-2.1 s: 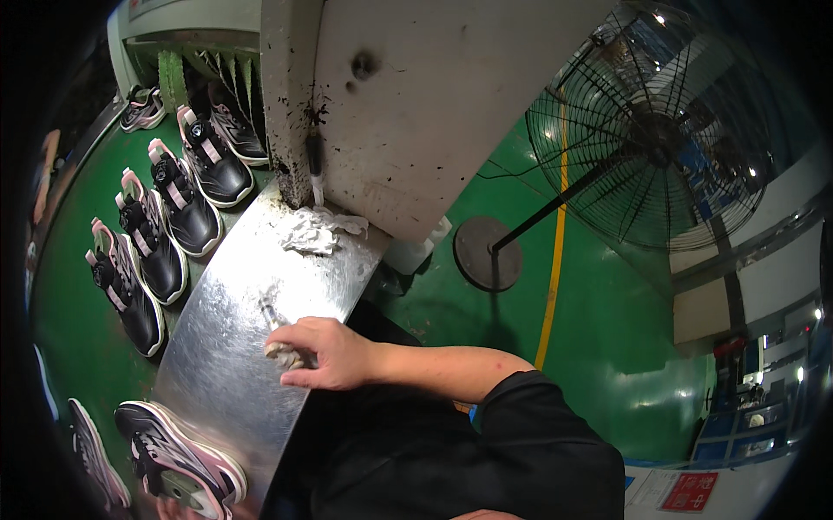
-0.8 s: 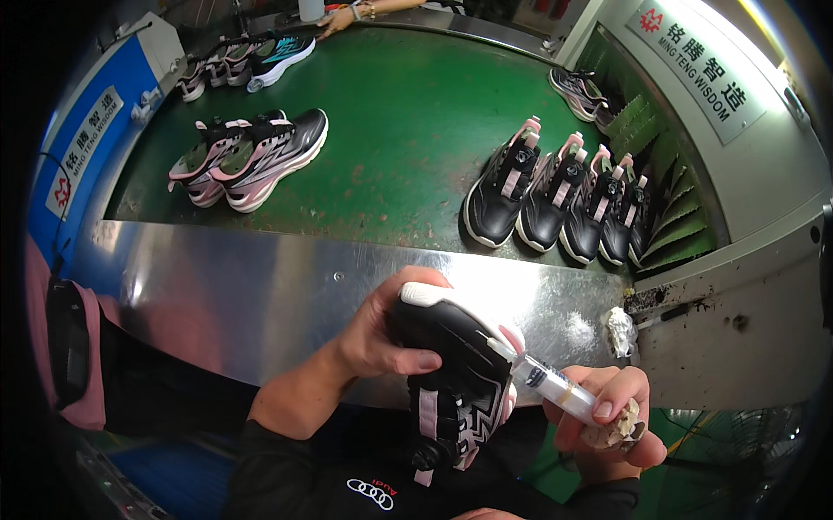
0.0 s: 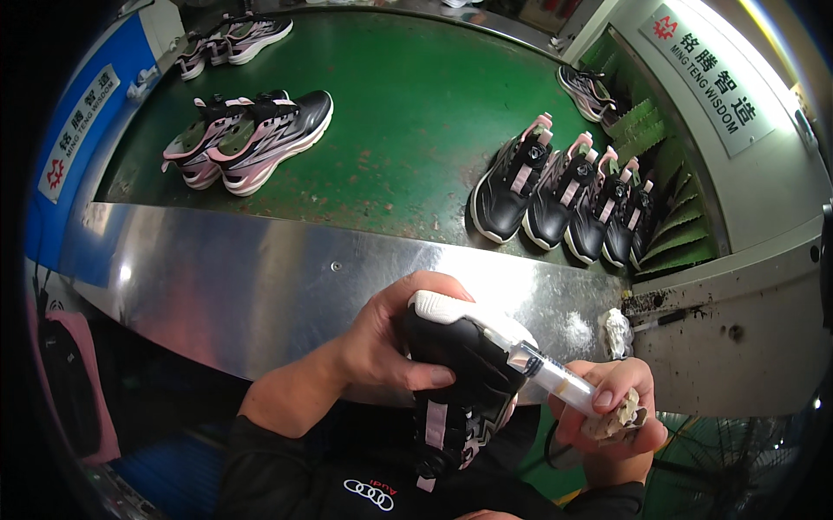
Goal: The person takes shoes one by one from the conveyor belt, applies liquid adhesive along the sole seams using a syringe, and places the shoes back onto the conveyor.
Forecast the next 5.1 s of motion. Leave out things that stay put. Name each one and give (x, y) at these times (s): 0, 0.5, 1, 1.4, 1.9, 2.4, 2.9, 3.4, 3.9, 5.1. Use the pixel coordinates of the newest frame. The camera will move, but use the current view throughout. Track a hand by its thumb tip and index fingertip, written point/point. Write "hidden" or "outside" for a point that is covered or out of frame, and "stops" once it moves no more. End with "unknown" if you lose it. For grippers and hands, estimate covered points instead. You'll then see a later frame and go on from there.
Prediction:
clear adhesive syringe with wrapped plunger: (565, 385) (561, 376) (536, 395) (523, 428) (519, 436) (507, 422) (491, 417) (491, 431) (535, 481) (557, 469)
black and pink sneaker: (462, 377) (474, 345) (473, 330) (462, 331) (433, 339) (382, 343) (365, 363) (443, 367) (489, 382) (536, 365)
left hand: (445, 385)/(462, 296) (425, 339)/(437, 249) (410, 287)/(434, 235) (378, 243)/(422, 236) (367, 225)/(401, 226) (297, 238)/(319, 245) (250, 380)/(262, 344) (360, 460)/(369, 404) (439, 461)/(475, 424) (531, 412)/(546, 397)
right hand: (672, 444)/(591, 408) (632, 441)/(576, 400) (583, 454)/(545, 418) (569, 480)/(537, 451) (554, 487)/(532, 457) (522, 477)/(517, 445) (501, 476)/(494, 442) (498, 492)/(499, 456) outside/(546, 506) (519, 511)/(546, 491)

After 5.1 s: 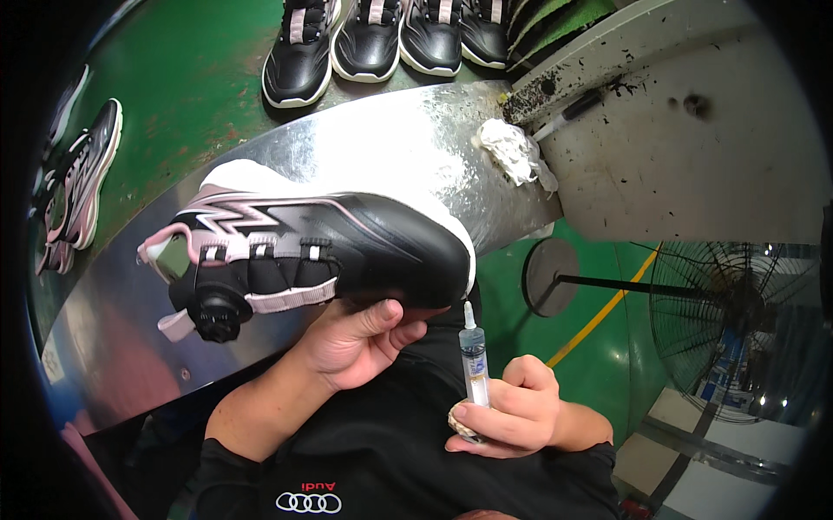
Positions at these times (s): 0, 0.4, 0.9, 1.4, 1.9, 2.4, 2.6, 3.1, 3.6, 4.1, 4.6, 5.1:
clear adhesive syringe with wrapped plunger: (475, 369) (462, 365) (434, 289) (400, 218) (391, 224) (358, 238) (364, 231) (342, 226) (336, 222) (343, 215) (359, 211) (361, 209)
black and pink sneaker: (312, 250) (301, 248) (270, 307) (193, 195) (249, 45) (255, 50) stops
left hand: (388, 306)/(408, 276) (382, 300)/(411, 266) (243, 377)/(282, 346) (148, 303)/(163, 265) (227, 108)/(228, 132) (131, 261)/(104, 251) (125, 244)/(105, 231) (117, 250)/(105, 243) (121, 250)/(111, 253) (126, 243)/(115, 239) (127, 239)/(113, 226) (116, 241)/(99, 215)
right hand: (448, 436)/(461, 411) (439, 416)/(445, 407) (418, 363)/(430, 330) (383, 279)/(389, 237) (380, 287)/(382, 245) (371, 313)/(360, 269) (370, 311)/(365, 266) (341, 308)/(344, 268) (338, 305)/(340, 265) (337, 296)/(341, 254) (342, 288)/(351, 241) (343, 286)/(351, 242)

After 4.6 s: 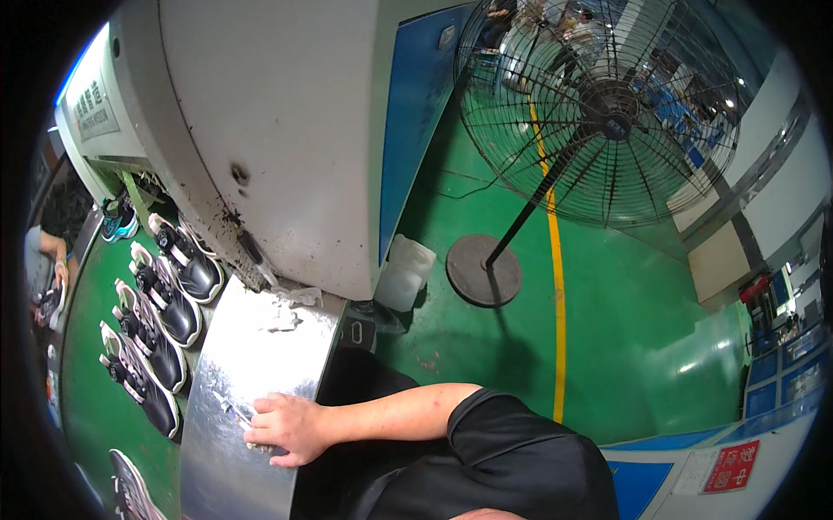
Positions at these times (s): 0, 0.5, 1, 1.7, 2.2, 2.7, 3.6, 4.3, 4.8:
clear adhesive syringe with wrapped plunger: (243, 420) (242, 419) (246, 422) (266, 401) (261, 442) (230, 498) outside (208, 508) (235, 496)
black and pink sneaker: (133, 487) (137, 497) (161, 499) (201, 493) (208, 491) (240, 507) outside outside (223, 512)
left hand: (186, 515)/(174, 514) (178, 518)/(160, 512) outside (152, 494)/(163, 487) (155, 494)/(164, 471) outside/(176, 486) outside/(183, 505) outside/(172, 495) outside/(168, 480)
right hand: (279, 461)/(252, 438) (277, 460)/(252, 439) (279, 462)/(256, 442) (276, 432)/(256, 393) (278, 469)/(252, 439) outside/(221, 494) outside outside/(218, 514) outside/(250, 504)

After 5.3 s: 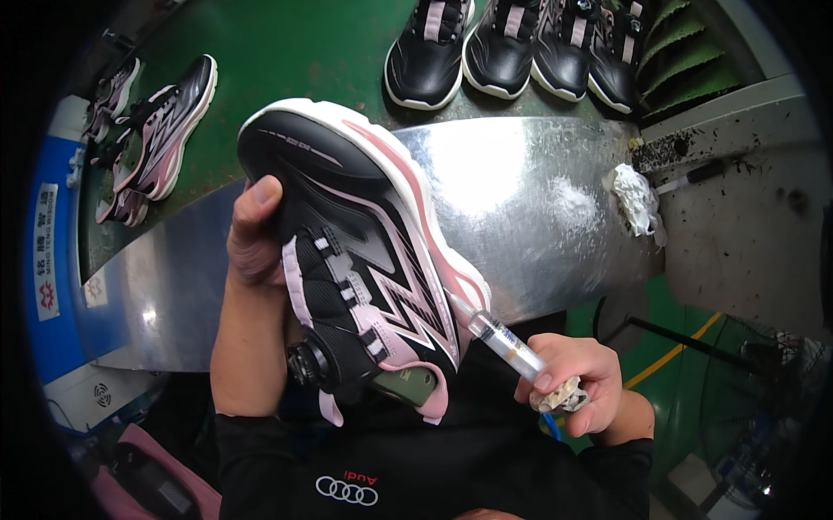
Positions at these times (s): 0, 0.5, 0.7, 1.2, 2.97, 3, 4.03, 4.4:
clear adhesive syringe with wrapped plunger: (510, 348) (517, 368) (515, 362) (505, 346) (557, 445) (560, 446) (576, 412) (571, 411)
black and pink sneaker: (362, 253) (370, 259) (368, 259) (322, 272) (427, 320) (429, 323) (483, 289) (479, 294)
left hand: (262, 187)/(318, 136) (264, 156)/(312, 135) (265, 151)/(314, 132) (210, 200)/(242, 191) (445, 408)/(477, 373) (451, 405)/(482, 371) (523, 345)/(550, 313) (526, 349)/(554, 321)
right hand: (568, 444)/(532, 388) (564, 449)/(537, 403) (557, 442)/(532, 398) (536, 424)/(520, 380) (566, 518)/(563, 486) (569, 519)/(567, 487) (537, 459)/(556, 449) (538, 441)/(549, 441)

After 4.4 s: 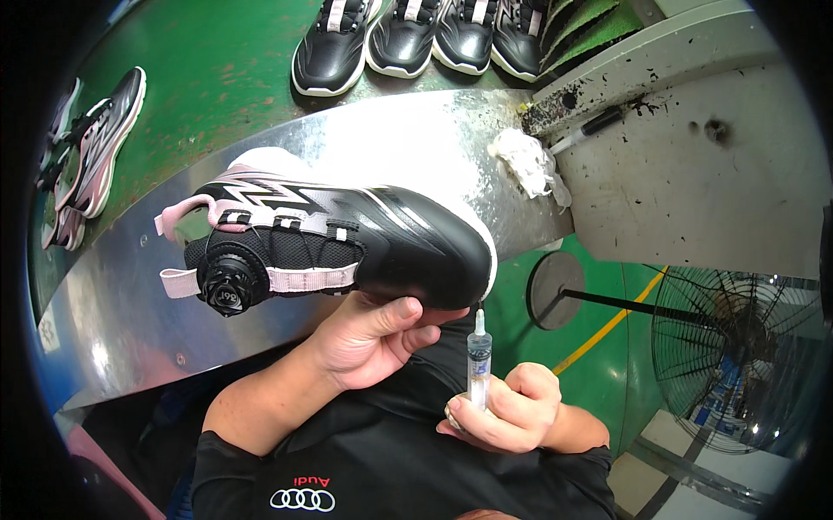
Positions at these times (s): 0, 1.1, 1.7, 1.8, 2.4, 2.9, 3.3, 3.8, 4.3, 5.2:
clear adhesive syringe with wrapped plunger: (478, 370) (511, 299) (443, 242) (438, 241) (418, 219) (416, 215) (411, 214) (421, 216) (483, 225) (485, 265)
black and pink sneaker: (332, 240) (308, 284) (246, 304) (236, 280) (289, 37) stops
black and pink sneaker: (104, 143) (104, 143) (104, 143) (104, 143) (104, 143) (111, 139) (125, 136) (202, 246) (208, 240) (223, 247)
left hand: (406, 304)/(433, 275) (363, 366)/(385, 342) (252, 370)/(261, 317) (234, 339)/(244, 291) (270, 83)/(271, 98) (94, 199)/(83, 188) (116, 164)/(106, 147) (174, 361)/(140, 277) (151, 156)/(154, 181) (168, 154)/(180, 131)
right hand: (452, 408)/(456, 403) (478, 345)/(491, 323) (432, 254)/(436, 215) (427, 267)/(433, 226) (403, 278)/(412, 235) (395, 285)/(407, 234) (388, 283)/(402, 236) (403, 281)/(408, 242) (479, 268)/(479, 252) (493, 300)/(480, 286)

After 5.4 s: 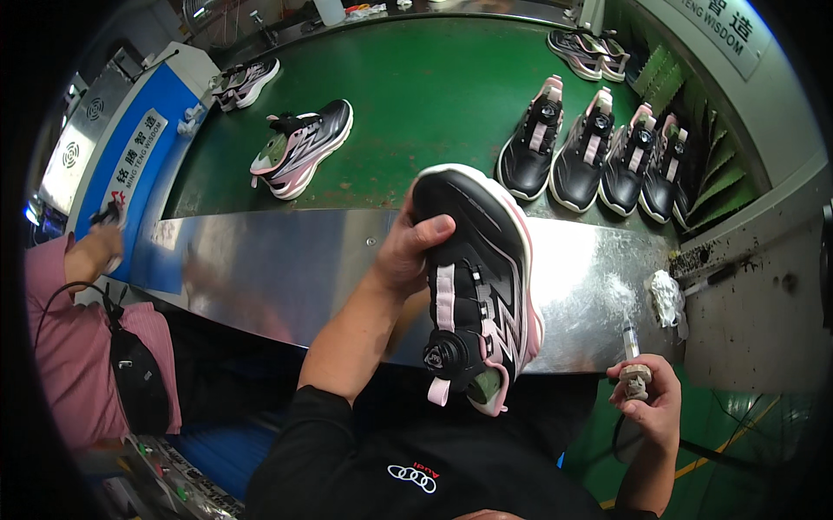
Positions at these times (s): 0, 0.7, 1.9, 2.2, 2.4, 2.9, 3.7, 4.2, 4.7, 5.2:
clear adhesive syringe with wrapped plunger: (633, 356) (571, 348) (558, 331) (559, 332) (556, 336) (545, 359) (545, 397) (542, 400) (536, 391) (512, 381)
black and pink sneaker: (475, 286) (488, 332) (475, 326) (465, 313) (457, 303) (446, 293) (444, 298) (436, 299) (412, 304) (380, 319)
left hand: (449, 224)/(459, 181) (459, 327)/(469, 241) (447, 316)/(456, 227) (431, 297)/(444, 213) (418, 266)/(434, 195) (397, 225)/(434, 201) (395, 192)/(431, 195) (393, 191)/(425, 189) (359, 215)/(388, 218) (291, 310)/(300, 290)
right hand: (622, 407)/(628, 361) (682, 457)/(600, 385) (651, 427)/(584, 366) (631, 426)/(579, 369) (617, 428)/(574, 370) (585, 435)/(556, 387) (573, 464)/(555, 426) (569, 470)/(551, 431) (545, 454)/(542, 417) (508, 443)/(514, 407)

